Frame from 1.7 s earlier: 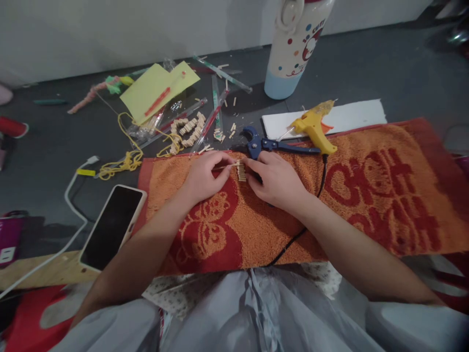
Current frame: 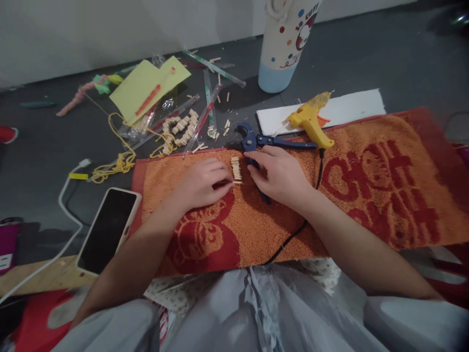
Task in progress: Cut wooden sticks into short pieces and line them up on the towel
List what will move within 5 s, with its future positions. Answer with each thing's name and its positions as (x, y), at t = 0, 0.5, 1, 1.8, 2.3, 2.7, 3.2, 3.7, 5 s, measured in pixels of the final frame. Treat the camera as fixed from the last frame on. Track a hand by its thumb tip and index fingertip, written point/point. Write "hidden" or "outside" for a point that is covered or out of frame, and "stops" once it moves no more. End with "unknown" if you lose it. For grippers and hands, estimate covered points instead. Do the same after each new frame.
left hand: (233, 183)/(232, 184) (233, 182)/(231, 183) (233, 182)/(231, 183) (232, 182)/(231, 183) (232, 182)/(231, 183) (232, 182)/(231, 182) (227, 175)/(228, 176) (222, 170)/(230, 161) (226, 174)/(231, 174)
right hand: (251, 166)/(244, 157) (251, 167)/(244, 156) (251, 167)/(244, 157) (252, 166)/(244, 158) (251, 166)/(244, 158) (251, 167)/(244, 158) (252, 166)/(244, 157) (252, 165)/(245, 157) (249, 169)/(244, 169)

